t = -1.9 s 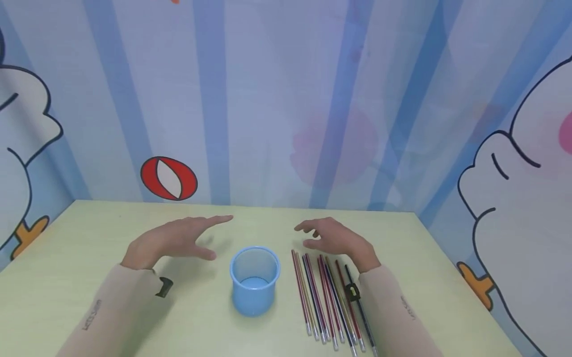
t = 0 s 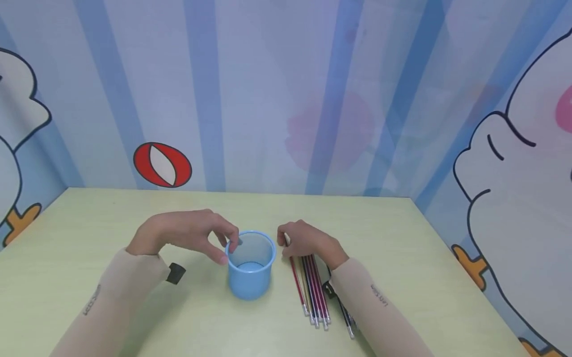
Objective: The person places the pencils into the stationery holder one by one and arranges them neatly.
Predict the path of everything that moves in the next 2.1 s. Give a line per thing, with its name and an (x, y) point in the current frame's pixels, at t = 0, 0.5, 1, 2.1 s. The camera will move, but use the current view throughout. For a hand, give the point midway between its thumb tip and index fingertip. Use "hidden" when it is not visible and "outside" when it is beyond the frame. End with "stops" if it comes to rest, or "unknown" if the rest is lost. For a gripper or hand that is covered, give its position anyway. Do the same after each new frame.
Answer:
red striped pencil: (298, 279) (295, 281) (300, 280) (297, 230)
right hand: (284, 243) (284, 245) (284, 243) (284, 193)

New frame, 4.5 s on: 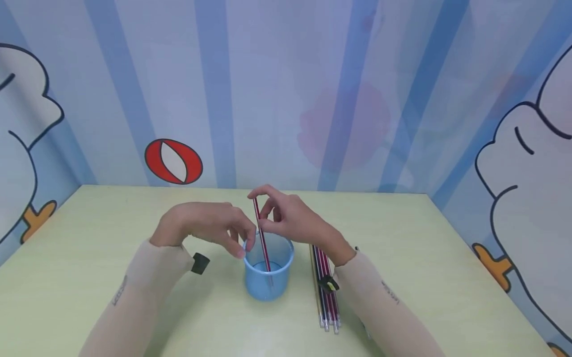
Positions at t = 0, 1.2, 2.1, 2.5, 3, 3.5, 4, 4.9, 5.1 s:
yellow striped pencil: (316, 285) (316, 285) (316, 285) (331, 287) (329, 288) (328, 287) (325, 284) (308, 245) (307, 241)
right hand: (257, 208) (298, 233) (305, 253) (306, 254) (303, 251) (299, 253) (299, 245) (290, 209) (291, 202)

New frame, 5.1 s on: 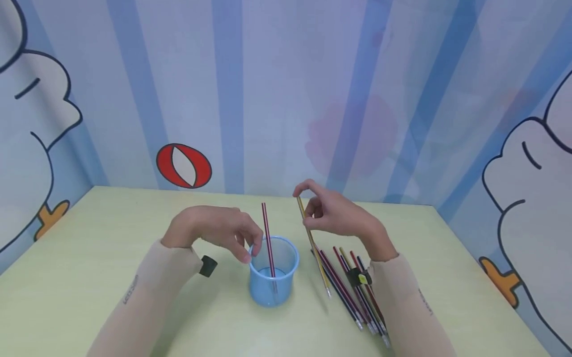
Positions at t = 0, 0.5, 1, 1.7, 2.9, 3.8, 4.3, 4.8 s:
yellow striped pencil: (314, 247) (309, 238) (304, 218) (281, 233) (267, 248) stops
right hand: (298, 207) (298, 198) (307, 178) (282, 194) (262, 217) (273, 213) (286, 224) (298, 232)

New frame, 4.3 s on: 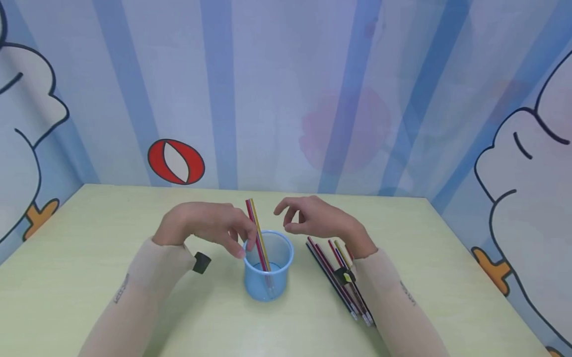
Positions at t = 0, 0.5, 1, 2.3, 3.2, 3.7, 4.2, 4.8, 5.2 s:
dark blue striped pencil: (332, 282) (332, 282) (332, 282) (332, 282) (331, 284) (331, 285) (327, 279) (322, 259) (322, 252)
right hand: (280, 219) (292, 226) (299, 235) (306, 243) (300, 242) (298, 244) (295, 237) (299, 215) (303, 208)

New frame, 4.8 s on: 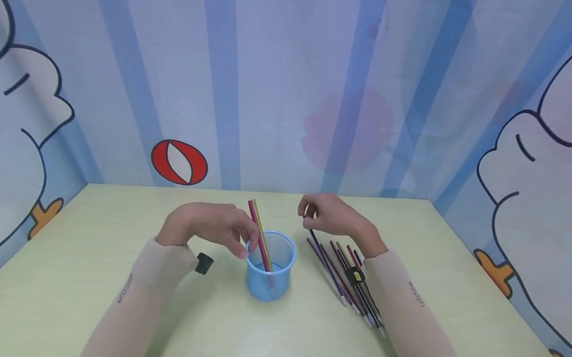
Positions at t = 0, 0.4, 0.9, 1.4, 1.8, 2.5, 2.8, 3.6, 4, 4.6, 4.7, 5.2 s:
dark blue striped pencil: (324, 260) (324, 253) (317, 237) (315, 223) (314, 213) (314, 200) (305, 205) (280, 243) (277, 243) (268, 242) stops
right hand: (301, 216) (305, 209) (308, 193) (316, 182) (322, 173) (332, 165) (319, 170) (276, 203) (272, 204) (264, 212) stops

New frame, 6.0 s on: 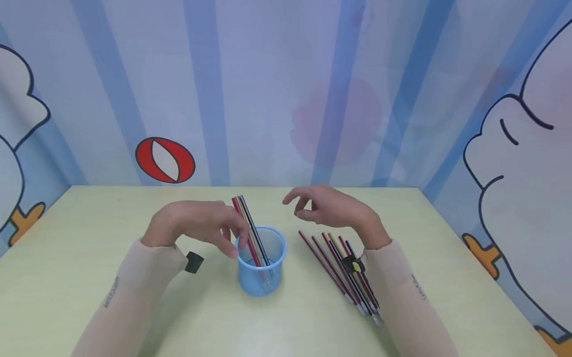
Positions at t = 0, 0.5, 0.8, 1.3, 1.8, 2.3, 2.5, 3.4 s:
right hand: (290, 208) (302, 222) (304, 227) (303, 238) (303, 236) (300, 233) (298, 233) (292, 228)

